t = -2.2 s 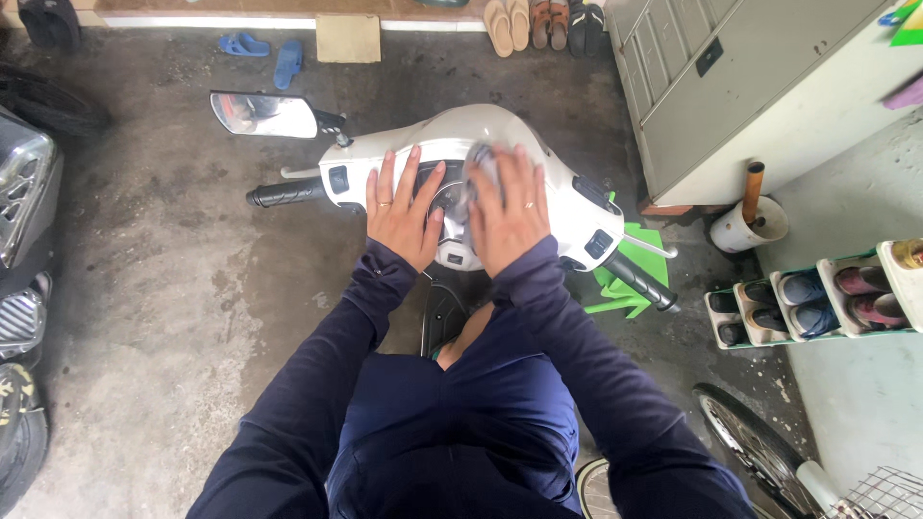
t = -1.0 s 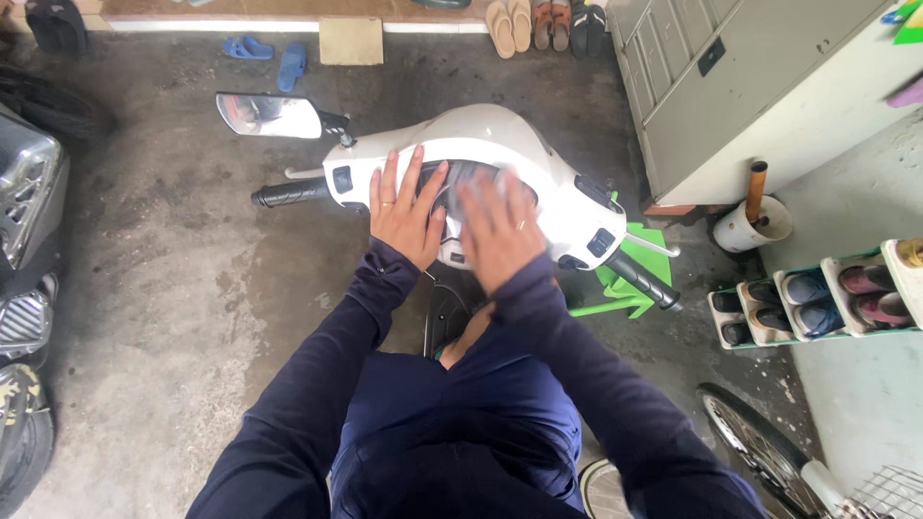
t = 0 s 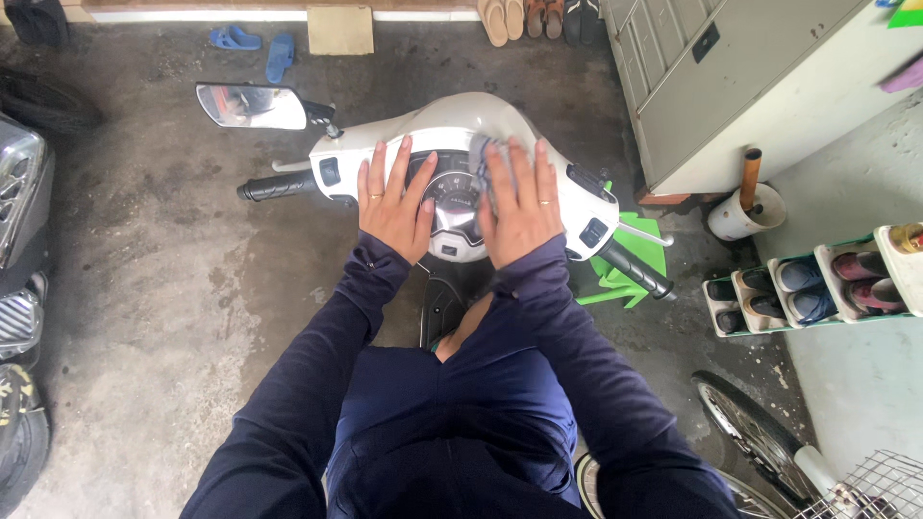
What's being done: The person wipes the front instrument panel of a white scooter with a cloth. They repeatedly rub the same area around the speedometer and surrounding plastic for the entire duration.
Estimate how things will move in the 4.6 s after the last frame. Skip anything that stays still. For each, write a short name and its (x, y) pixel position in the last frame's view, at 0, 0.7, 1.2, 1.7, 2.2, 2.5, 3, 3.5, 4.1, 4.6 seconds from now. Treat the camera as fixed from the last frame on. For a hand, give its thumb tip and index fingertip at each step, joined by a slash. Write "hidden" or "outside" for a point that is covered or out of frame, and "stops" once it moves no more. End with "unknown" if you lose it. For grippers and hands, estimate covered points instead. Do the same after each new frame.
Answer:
gray cloth: (502, 167) (564, 186) (499, 178) (472, 171) (488, 158) (491, 159) (461, 221) (544, 178) (541, 177) (478, 182)
right hand: (481, 195)/(489, 151) (534, 211)/(560, 174) (468, 212)/(472, 171) (439, 209)/(440, 166) (466, 187)/(472, 141) (469, 190)/(474, 146) (437, 251)/(430, 215) (525, 201)/(548, 162) (517, 198)/(537, 163) (447, 213)/(447, 177)

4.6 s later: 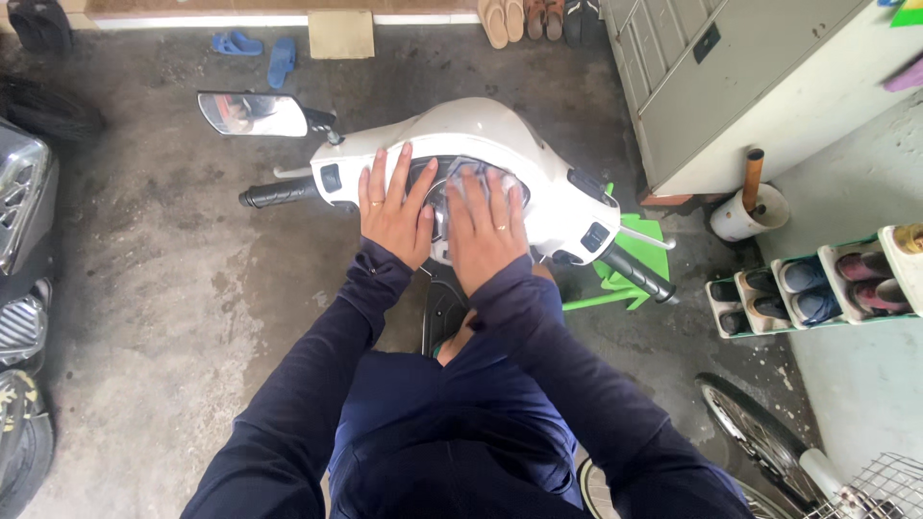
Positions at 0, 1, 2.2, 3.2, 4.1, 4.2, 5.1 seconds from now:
gray cloth: (479, 187) (474, 190) (483, 199) (481, 167) (520, 220) (555, 190) (443, 190)
left hand: (431, 206)/(436, 164) (430, 206)/(436, 164) (430, 204)/(436, 162) (426, 206)/(434, 163) (429, 204)/(436, 164) (428, 202)/(435, 161) (454, 258)/(461, 208)
right hand: (448, 218)/(448, 183) (452, 219)/(453, 182) (457, 230)/(455, 193) (458, 193)/(459, 153) (500, 239)/(509, 204) (542, 205)/(564, 170) (467, 236)/(454, 191)

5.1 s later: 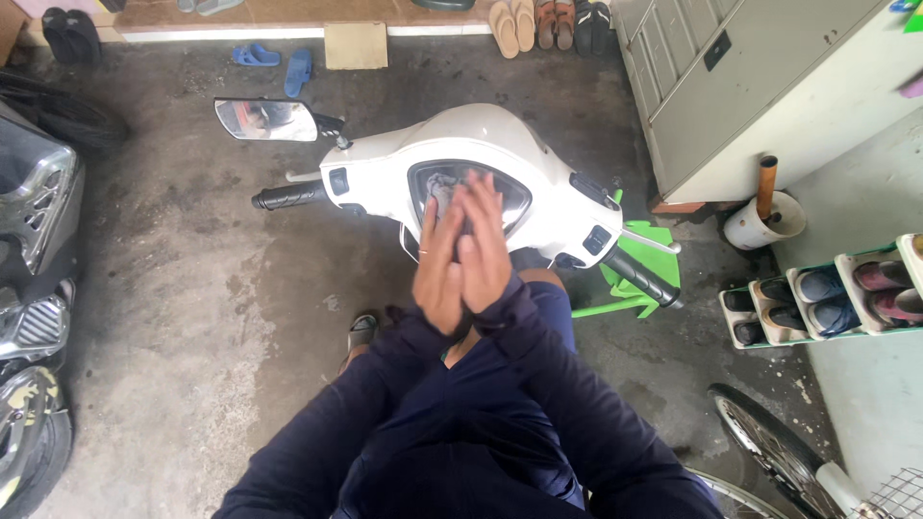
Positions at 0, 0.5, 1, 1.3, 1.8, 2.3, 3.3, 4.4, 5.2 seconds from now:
gray cloth: (446, 193) (460, 192) (448, 151) (446, 158) (432, 196) (366, 166) (476, 184) (434, 143) (400, 186)
left hand: (455, 259)/(462, 210) (488, 237)/(495, 198) (470, 183)/(474, 142) (467, 194)/(472, 155) (450, 233)/(450, 197) (395, 193)/(381, 156) (494, 229)/(510, 188) (456, 172)/(450, 127) (420, 217)/(415, 178)
right hand: (468, 238)/(456, 194) (506, 213)/(529, 171) (508, 213)/(529, 170) stops

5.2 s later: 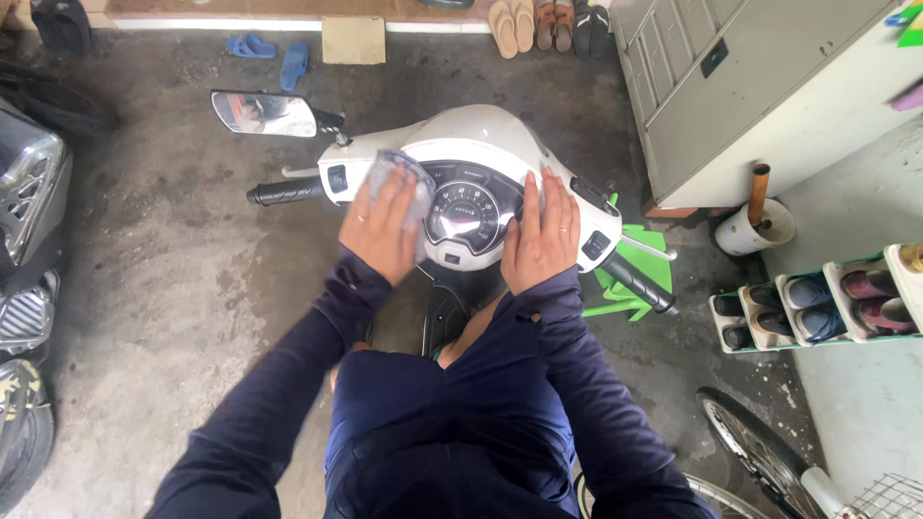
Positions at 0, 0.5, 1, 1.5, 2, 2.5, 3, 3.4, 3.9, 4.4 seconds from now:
gray cloth: (399, 185) (393, 171) (459, 145) (485, 174) (474, 175) (439, 153) (412, 195) (366, 159) (449, 178) (466, 140)
left hand: (419, 217)/(415, 177) (418, 198)/(409, 155) (478, 178)/(479, 127) (497, 212)/(506, 163) (491, 211)/(494, 164) (463, 181)/(458, 132) (432, 228)/(422, 186) (389, 179)/(372, 139) (468, 220)/(472, 172) (488, 178)/(485, 124)

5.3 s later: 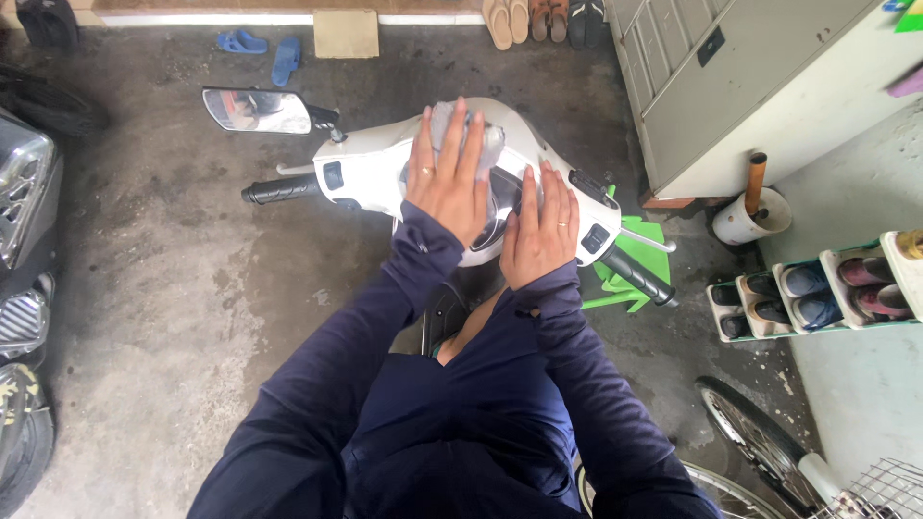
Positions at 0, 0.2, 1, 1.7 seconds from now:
gray cloth: (466, 137) (473, 163) (463, 174) (428, 192)
left hand: (485, 170)/(481, 117) (489, 202)/(495, 150) (487, 214)/(492, 164) (455, 229)/(456, 190)

